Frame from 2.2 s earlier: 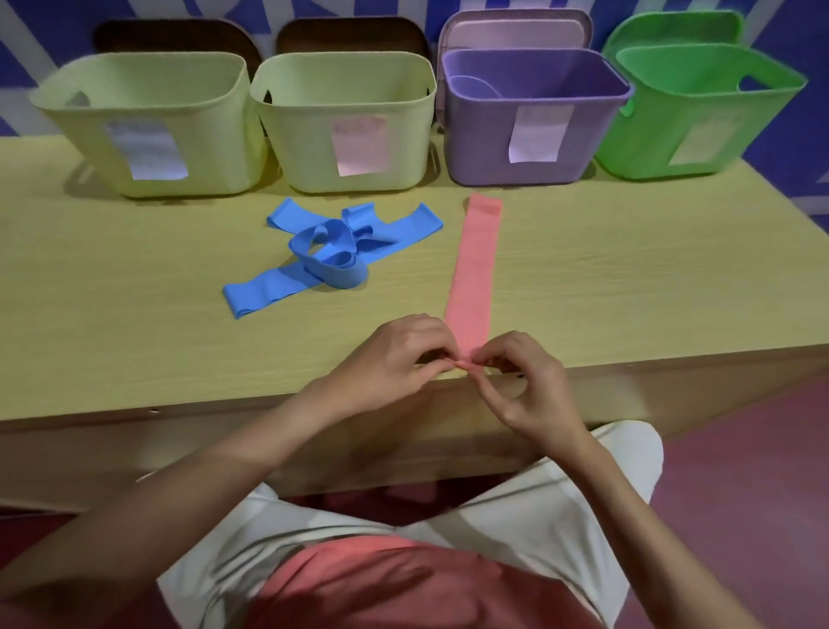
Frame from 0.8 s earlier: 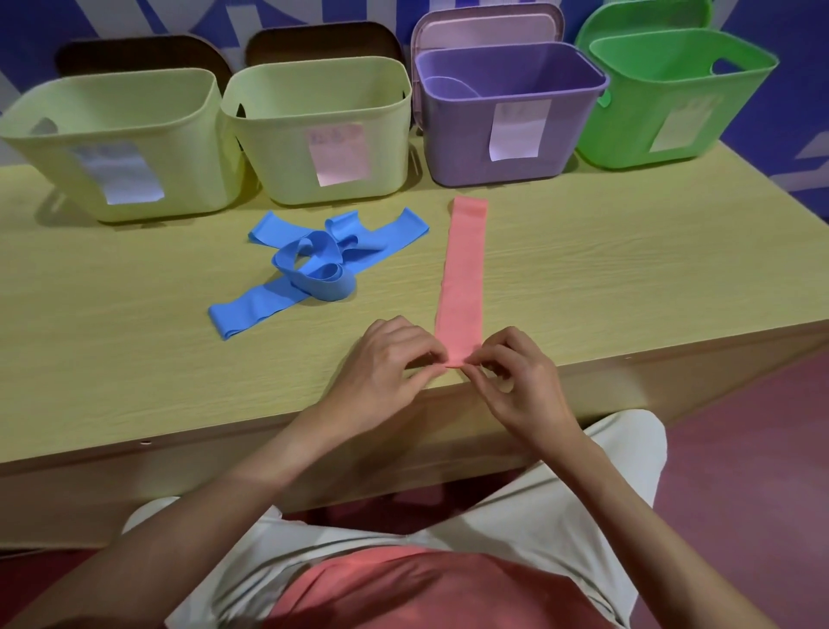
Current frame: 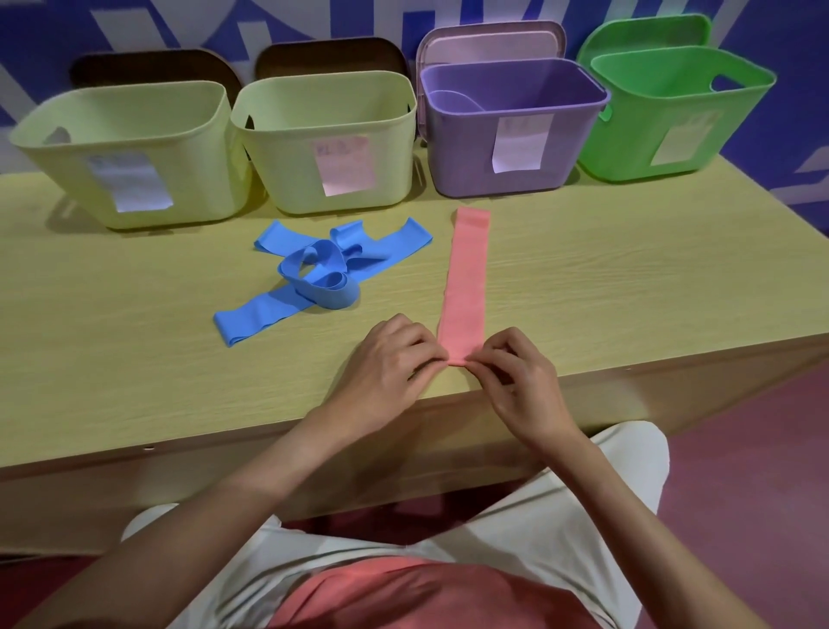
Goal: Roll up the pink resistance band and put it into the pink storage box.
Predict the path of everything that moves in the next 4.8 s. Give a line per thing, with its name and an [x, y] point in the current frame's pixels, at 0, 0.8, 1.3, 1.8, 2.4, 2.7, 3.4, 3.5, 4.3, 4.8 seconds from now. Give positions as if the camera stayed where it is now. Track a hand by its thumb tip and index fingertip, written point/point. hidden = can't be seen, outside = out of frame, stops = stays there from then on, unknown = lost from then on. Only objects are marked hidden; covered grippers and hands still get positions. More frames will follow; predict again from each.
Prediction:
pink resistance band: [465, 287] [466, 282] [467, 276] [463, 285] [440, 291] [435, 290] [443, 304] stops
left hand: [446, 362]/[444, 356] [441, 358]/[446, 338] [454, 341]/[447, 337] [442, 313]/[450, 315] [428, 279]/[429, 274] [415, 272]/[423, 266] [421, 264]/[431, 274] [430, 273]/[434, 266] [433, 273]/[435, 290] [407, 258]/[404, 306]
right hand: [470, 361]/[468, 354] [472, 354]/[471, 344] [472, 337]/[472, 334] [460, 324]/[465, 312] [448, 284]/[447, 276] [438, 279]/[438, 256] [445, 274]/[457, 271] [448, 269]/[460, 268] [448, 281]/[451, 284] [449, 277]/[451, 255]

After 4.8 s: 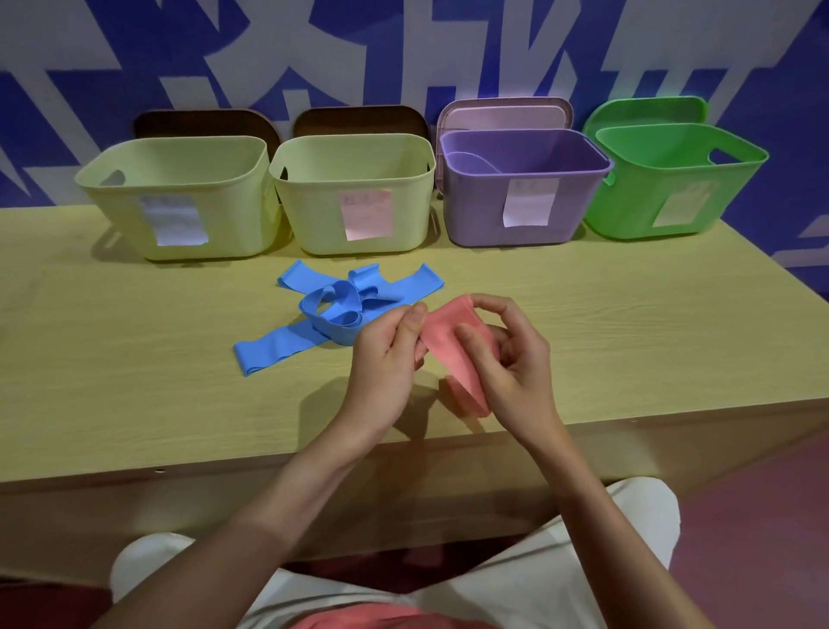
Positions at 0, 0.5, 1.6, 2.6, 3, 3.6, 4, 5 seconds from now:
pink resistance band: [457, 349] [466, 355] [467, 354] [473, 357] [477, 358] [476, 356] [472, 361] [470, 359]
left hand: [420, 303]/[414, 348] [443, 319]/[433, 348] [429, 310]/[420, 346] [443, 312]/[415, 355] [449, 326]/[438, 363] [438, 306]/[441, 357] [432, 310]/[426, 353] [439, 313]/[427, 362]
right hand: [458, 323]/[461, 303] [459, 323]/[463, 316] [470, 318]/[464, 298] [464, 322]/[460, 310] [471, 319]/[474, 321] [479, 320]/[475, 322] [470, 322]/[461, 306] [464, 329]/[463, 323]

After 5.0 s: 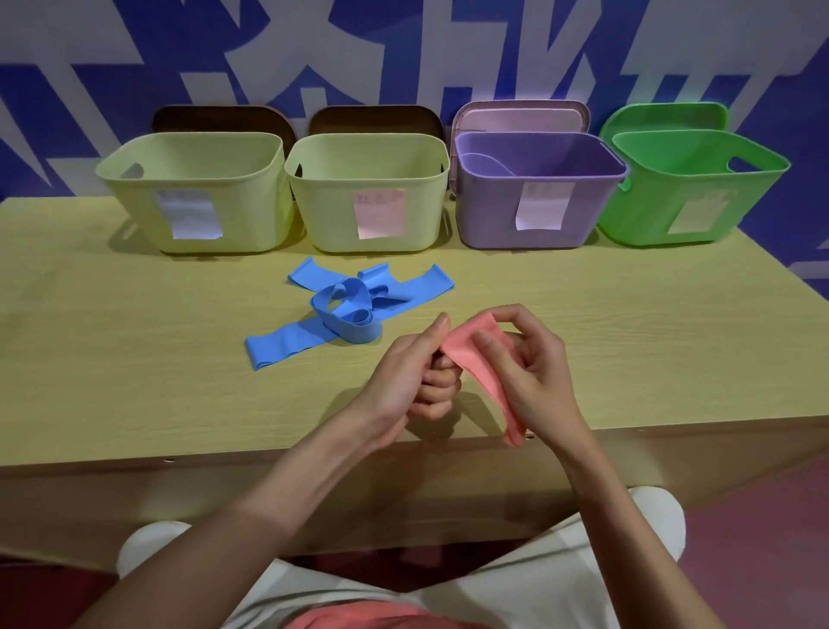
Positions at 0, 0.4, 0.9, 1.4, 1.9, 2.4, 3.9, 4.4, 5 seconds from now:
pink resistance band: [479, 362] [483, 366] [482, 363] [476, 359] [482, 356] [481, 349] [484, 337] [471, 320] [464, 318]
left hand: [450, 315]/[437, 363] [456, 333]/[451, 370] [456, 323]/[446, 369] [447, 328]/[440, 365] [453, 317]/[455, 366] [445, 316]/[441, 359] [455, 322]/[456, 359] [444, 304]/[437, 352] [446, 312]/[443, 345]
right hand: [474, 331]/[474, 326] [480, 329]/[484, 332] [475, 338]/[482, 341] [472, 338]/[467, 327] [475, 333]/[487, 341] [478, 338]/[477, 306] [472, 327]/[477, 323] [471, 324]/[477, 276] [464, 322]/[469, 297]

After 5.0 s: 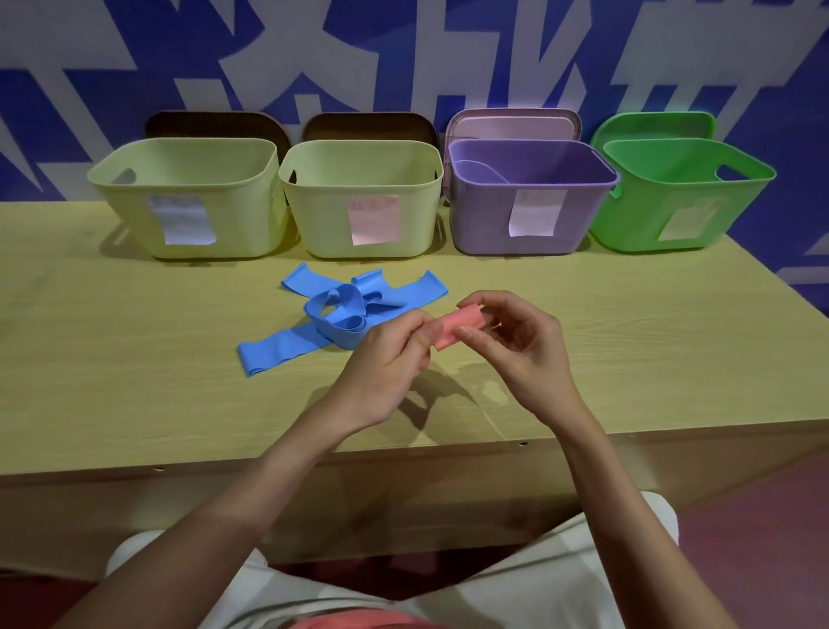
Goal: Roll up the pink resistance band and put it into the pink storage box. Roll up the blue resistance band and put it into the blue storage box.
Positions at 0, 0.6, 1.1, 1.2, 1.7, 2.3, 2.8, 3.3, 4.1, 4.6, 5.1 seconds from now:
pink resistance band: [457, 326] [438, 312] [418, 270] [410, 262] [405, 203] [393, 160] [393, 210] [396, 217] hidden hidden hidden
left hand: [439, 319]/[436, 353] [428, 302]/[436, 349] [427, 276]/[420, 258] [422, 273]/[411, 249] [407, 205]/[404, 197] [394, 161]/[384, 159] [386, 211]/[385, 204] [391, 219]/[387, 211] [378, 131]/[379, 132] [350, 256]/[353, 255] [334, 283]/[337, 281]
right hand: [457, 329]/[462, 304] [451, 301]/[449, 293] [427, 251]/[443, 260] [421, 242]/[440, 252] [407, 188]/[428, 196] [421, 139]/[419, 140] [422, 160]/[421, 154] [421, 162]/[420, 156] [420, 153]/[420, 140] [402, 271]/[388, 264] [372, 280]/[370, 279]

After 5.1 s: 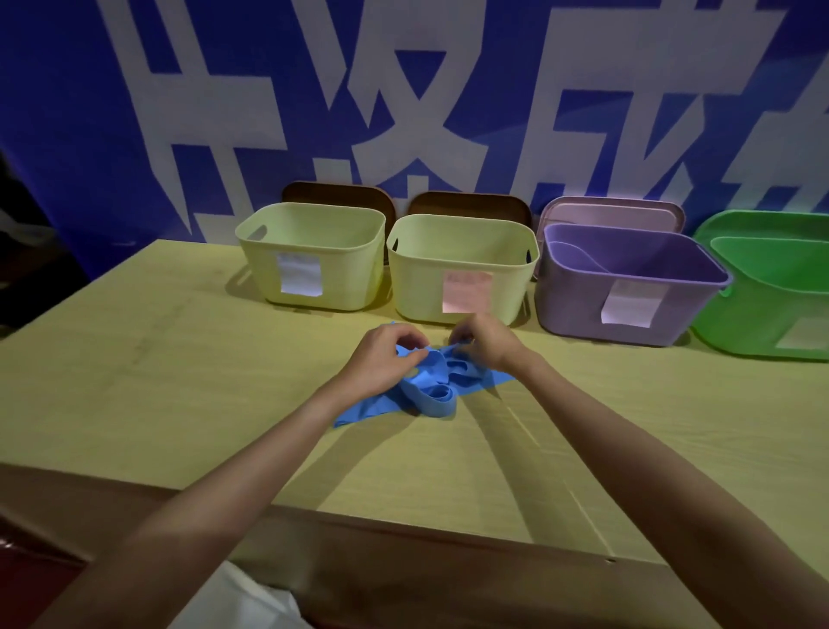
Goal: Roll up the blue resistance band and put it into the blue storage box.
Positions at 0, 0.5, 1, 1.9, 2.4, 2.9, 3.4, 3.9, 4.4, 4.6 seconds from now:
blue resistance band: [443, 359] [460, 288] [512, 304] [556, 408] [541, 414] [544, 413] [539, 421] [541, 424] [539, 433] [537, 434]
left hand: [425, 350]/[428, 348] [466, 330]/[426, 268] [514, 348]/[516, 340] [496, 462]/[502, 457] [489, 482]/[486, 485] [516, 481]/[507, 483] [506, 491]/[518, 464] [507, 498]/[513, 482] [484, 492]/[487, 487] [483, 494]/[484, 489]
right hand: [456, 347]/[453, 346] [492, 221]/[485, 220] [588, 186]/[582, 182] [636, 347]/[628, 353] [599, 345]/[600, 352] [573, 336]/[576, 338] [565, 342]/[574, 342] [579, 375]/[590, 363] [511, 510]/[507, 500] [500, 510]/[503, 502]

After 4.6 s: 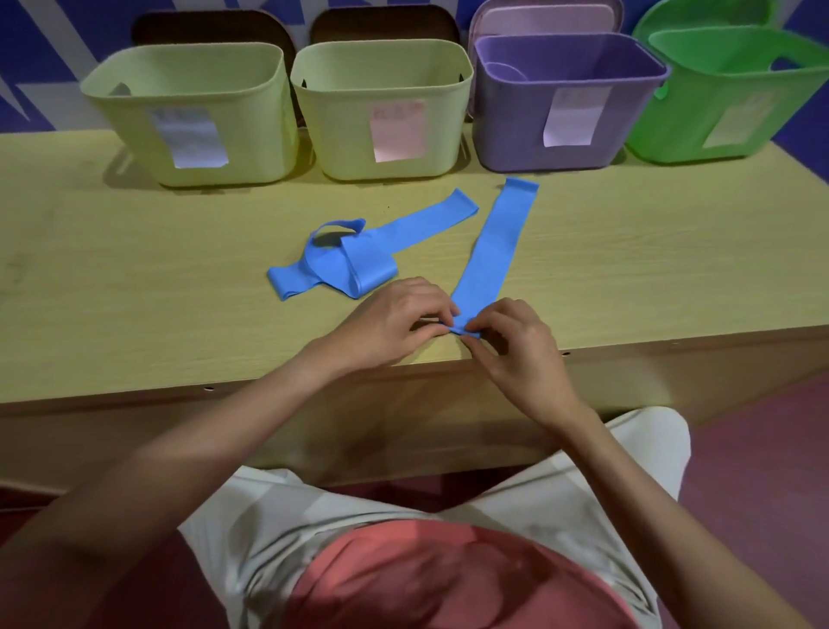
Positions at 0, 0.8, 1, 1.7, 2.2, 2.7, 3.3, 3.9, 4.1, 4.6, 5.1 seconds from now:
blue resistance band: [494, 257] [493, 252] [494, 252] [496, 249] [498, 249] [501, 246] [500, 242] [503, 238] [503, 236] [497, 249] [491, 275]
left hand: [449, 325]/[448, 321] [445, 313]/[448, 305] [449, 313]/[450, 305] [455, 308]/[449, 302] [459, 310]/[454, 308] [456, 312]/[461, 299] [455, 310]/[469, 277] [463, 297]/[459, 288] [466, 290]/[462, 284] [464, 295]/[465, 295] [469, 278]/[472, 277]
right hand: [466, 336]/[468, 329] [474, 326]/[478, 321] [475, 326]/[476, 327] [482, 321]/[487, 319] [476, 322]/[479, 319] [484, 309]/[485, 306] [479, 310]/[489, 302] [484, 304]/[489, 308] [484, 304]/[490, 306] [484, 310]/[484, 296] [496, 286]/[494, 284]

